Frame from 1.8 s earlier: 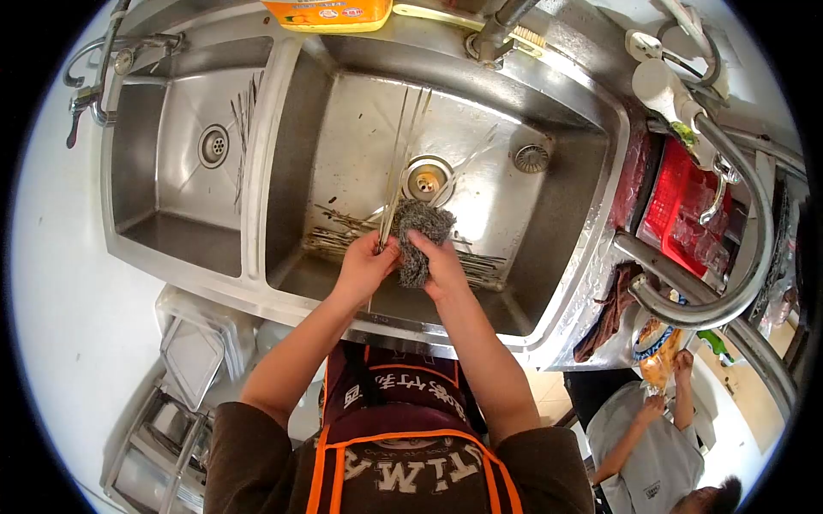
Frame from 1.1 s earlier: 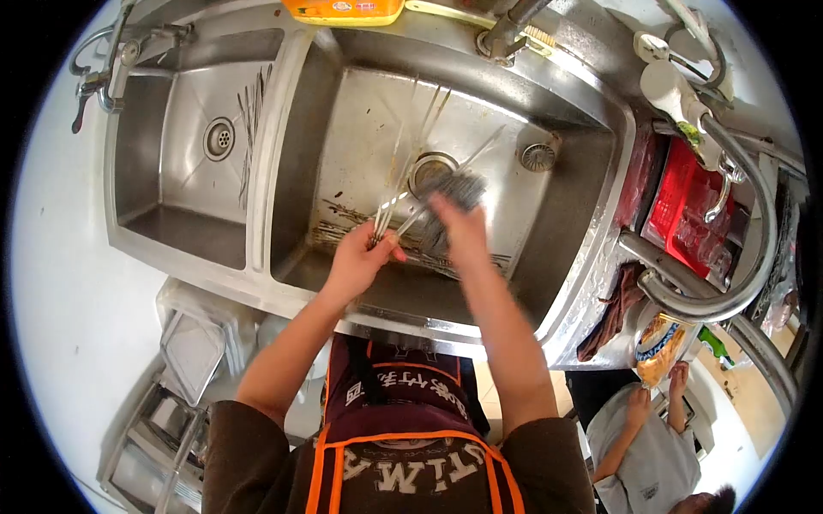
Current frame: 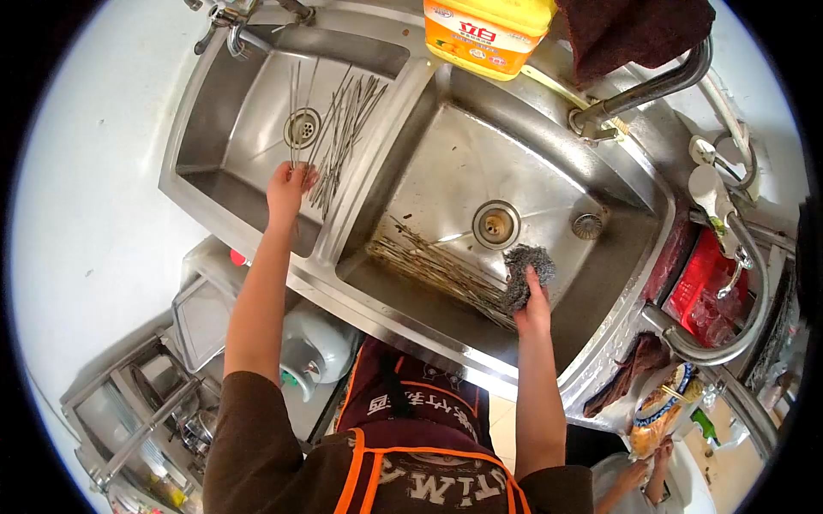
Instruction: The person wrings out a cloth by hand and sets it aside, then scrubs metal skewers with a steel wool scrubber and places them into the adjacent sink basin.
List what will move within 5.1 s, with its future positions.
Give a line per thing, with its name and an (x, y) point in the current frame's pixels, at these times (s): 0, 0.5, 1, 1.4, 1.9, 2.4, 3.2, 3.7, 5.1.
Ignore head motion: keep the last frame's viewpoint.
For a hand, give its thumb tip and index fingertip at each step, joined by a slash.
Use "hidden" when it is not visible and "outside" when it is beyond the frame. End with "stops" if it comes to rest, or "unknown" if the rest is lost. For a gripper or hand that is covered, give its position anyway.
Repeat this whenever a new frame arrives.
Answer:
steel wool scrubber: (526, 274) (487, 256) (484, 266) (601, 220) (524, 240) (473, 269) (520, 276) (470, 274) (563, 253)
bunch of metal skewers: (304, 122) (426, 192) (513, 206) (489, 241) (494, 246) (494, 240) (297, 139) (499, 243) (337, 147)
left hand: (303, 163)/(309, 171) (396, 226)/(408, 226) (460, 264)/(457, 271) (431, 279)/(429, 283) (446, 278)/(443, 283) (445, 274)/(441, 278) (292, 171)/(301, 168) (446, 273)/(446, 282) (319, 181)/(325, 180)
right hand: (529, 269)/(528, 262) (495, 257)/(489, 244) (475, 263)/(479, 251) (605, 209)/(600, 207) (522, 229)/(533, 229) (472, 263)/(476, 253) (523, 268)/(525, 259) (460, 275)/(464, 261) (492, 292)/(498, 273)

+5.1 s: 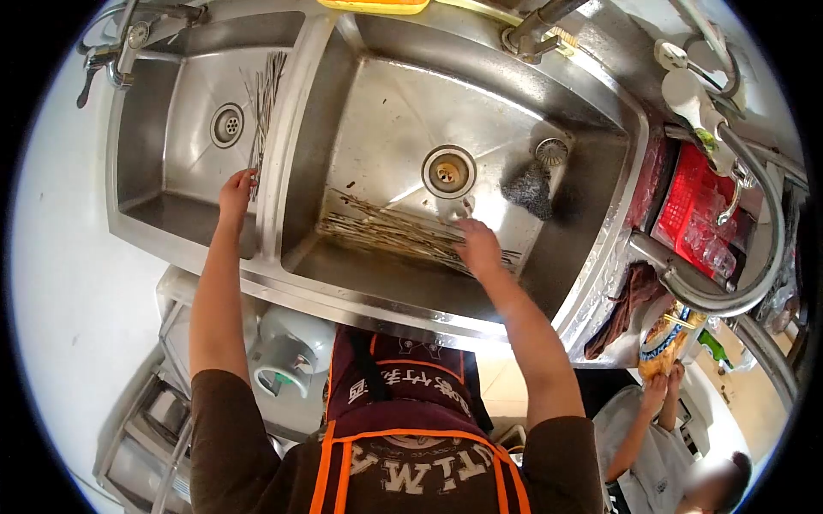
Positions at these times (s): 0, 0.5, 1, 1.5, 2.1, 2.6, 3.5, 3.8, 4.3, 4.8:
steel wool scrubber: (529, 188) (529, 188) (529, 188) (529, 188) (529, 188) (529, 188) (529, 188) (529, 188) (506, 194) (462, 220)
bunch of metal skewers: hidden hidden (438, 249) (462, 200) (459, 181) (435, 163) (434, 153) (433, 154) (426, 133) (465, 141)
left hand: (249, 175)/(257, 172) (232, 179)/(232, 169) (257, 192)/(266, 179) (425, 282)/(439, 277) (430, 202)/(429, 203) (394, 217)/(410, 210) (385, 187)/(409, 189) (423, 164)/(434, 191) (412, 182)/(417, 185) (435, 215)/(435, 215)
right hand: (458, 246)/(461, 224) (453, 253)/(454, 244) (461, 259)/(463, 257) (460, 196)/(451, 198) (456, 179)/(448, 184) (431, 163)/(421, 166) (430, 148)/(424, 156) (426, 158)/(416, 170) (507, 213)/(518, 185) (473, 222)/(458, 198)

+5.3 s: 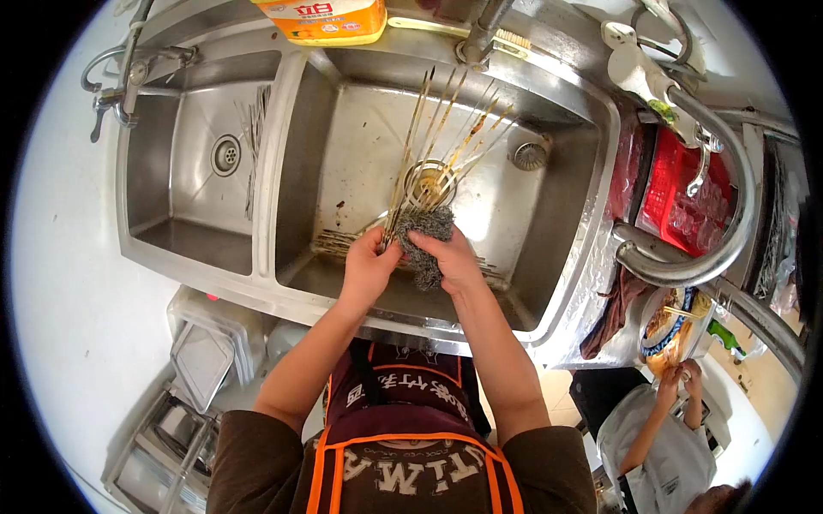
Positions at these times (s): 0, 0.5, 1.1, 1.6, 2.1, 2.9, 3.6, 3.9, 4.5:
steel wool scrubber: (424, 239) (472, 189) (406, 252) (503, 187) (526, 167) (542, 182) (470, 240) (460, 250) (369, 245)
bunch of metal skewers: (431, 164) (404, 190) (402, 179) (379, 190) (391, 195) (347, 179) (227, 150) (220, 148) (375, 157)
left hand: (399, 242)/(403, 244) (377, 268)/(374, 277) (377, 257)/(377, 264) (356, 269)/(353, 278) (364, 274)/(362, 281) (324, 263)/(323, 268) (224, 202)/(229, 200) (223, 200)/(228, 199) (343, 252)/(348, 249)
right hand: (413, 234)/(414, 220) (469, 175)/(469, 167) (402, 246)/(395, 236) (504, 174)/(502, 175) (529, 157)/(525, 161) (544, 165)/(543, 163) (469, 225)/(464, 222) (457, 236)/(453, 233) (353, 242)/(358, 224)

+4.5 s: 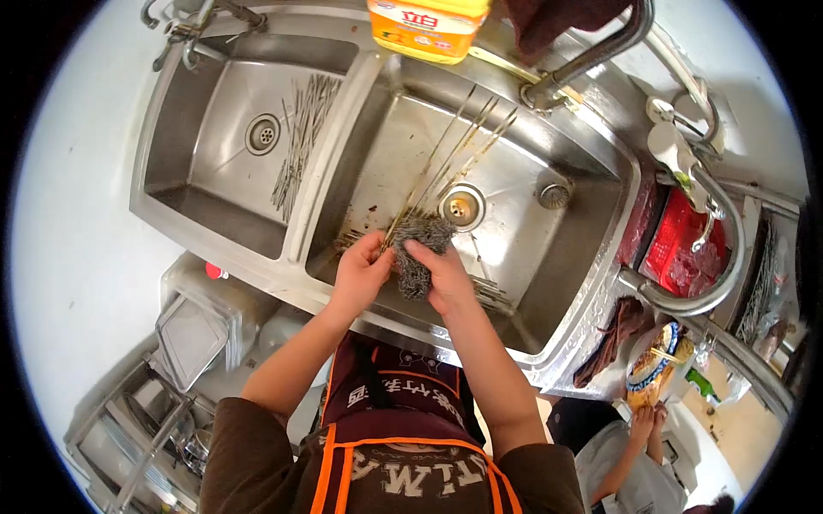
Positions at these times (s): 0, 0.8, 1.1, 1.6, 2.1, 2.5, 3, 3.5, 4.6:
steel wool scrubber: (420, 249) (421, 278) (486, 230) (419, 276) (465, 264) (525, 204) (490, 277) (474, 282) (452, 264)
bunch of metal skewers: (440, 170) (452, 219) (452, 231) (457, 219) (453, 219) (452, 226) (317, 133) (259, 124) (450, 222)
left hand: (392, 252)/(398, 249) (404, 273)/(404, 282) (407, 285)/(406, 296) (407, 272)/(407, 282) (410, 272)/(409, 283) (404, 283)/(401, 295) (285, 211)/(290, 211) (250, 178)/(252, 179) (394, 264)/(392, 270)
right hand: (409, 244)/(411, 228) (414, 269)/(410, 259) (505, 205)/(503, 210) (417, 270)/(414, 256) (476, 246)/(465, 244) (535, 188)/(534, 188) (491, 262)/(487, 260) (469, 271)/(471, 265) (456, 254)/(451, 249)

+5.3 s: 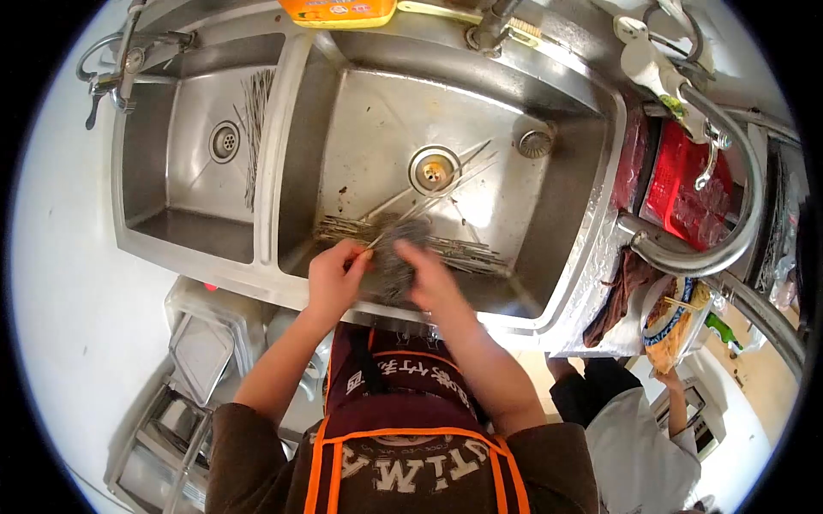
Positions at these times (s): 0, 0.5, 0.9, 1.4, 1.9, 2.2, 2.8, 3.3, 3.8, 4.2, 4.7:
steel wool scrubber: (401, 254) (513, 186) (405, 241) (452, 225) (533, 168) (510, 192) (503, 184) stops
bunch of metal skewers: (426, 202) (411, 199) (430, 200) (414, 189) (372, 204) (227, 168) hidden hidden hidden hidden hidden
bunch of metal skewers: hidden hidden hidden hidden hidden hidden hidden (397, 236) (437, 207) (425, 170) (416, 158)
left hand: (365, 254)/(360, 256) (345, 259)/(342, 263) (360, 259)/(357, 263) (350, 251)/(349, 253) (318, 272)/(317, 276) (229, 211)/(232, 214) (225, 195)/(227, 188) (234, 195)/(241, 183) (299, 221)/(311, 210) (396, 242)/(417, 242) (403, 170)/(420, 181)
right hand: (399, 242)/(394, 232) (511, 167)/(507, 171) (395, 227)/(401, 220) (447, 209)/(450, 208) (533, 155)/(532, 154) (503, 215)/(517, 187) (451, 256)/(451, 246) (443, 252)/(447, 245) (460, 239)/(453, 246) (423, 182)/(409, 184) (413, 172)/(401, 175)

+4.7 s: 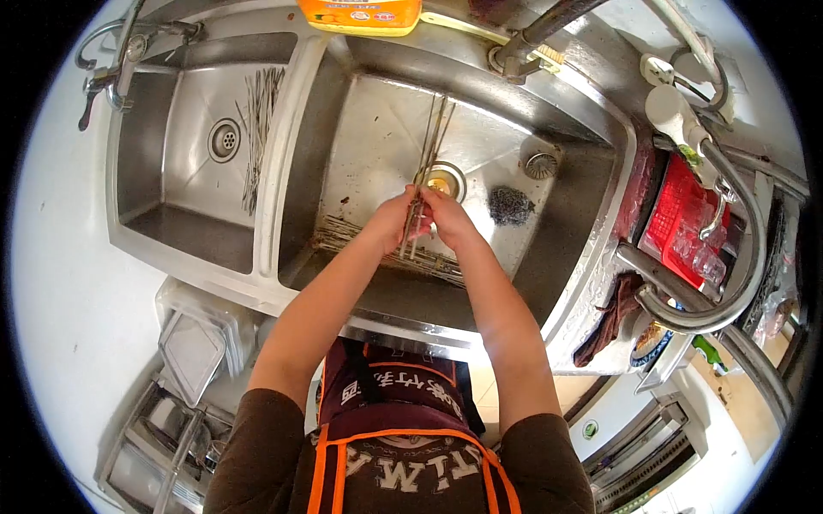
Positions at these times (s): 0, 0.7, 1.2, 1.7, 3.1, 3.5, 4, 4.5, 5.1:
steel wool scrubber: (509, 206) (474, 227) (458, 235) (533, 179) (470, 229) (423, 251) (513, 206) (544, 180) (547, 178)
bunch of metal skewers: (424, 176) (445, 152) (469, 174) (429, 209) (429, 198) (452, 203) (436, 201) (434, 218) (434, 210)
left hand: (411, 188)/(427, 200) (417, 207)/(418, 210) (433, 230)/(432, 235) (390, 270)/(390, 276) (393, 253)/(392, 262) (401, 256)/(398, 264) (386, 255)/(384, 271) (385, 272)/(382, 287) (383, 270)/(381, 287)
right hand: (420, 190)/(408, 192) (488, 220)/(486, 216) (452, 227)/(446, 218) (523, 171)/(522, 176) (475, 218)/(463, 214) (411, 241)/(408, 238) (515, 191)/(506, 187) (548, 167)/(539, 165) (552, 161)/(543, 161)

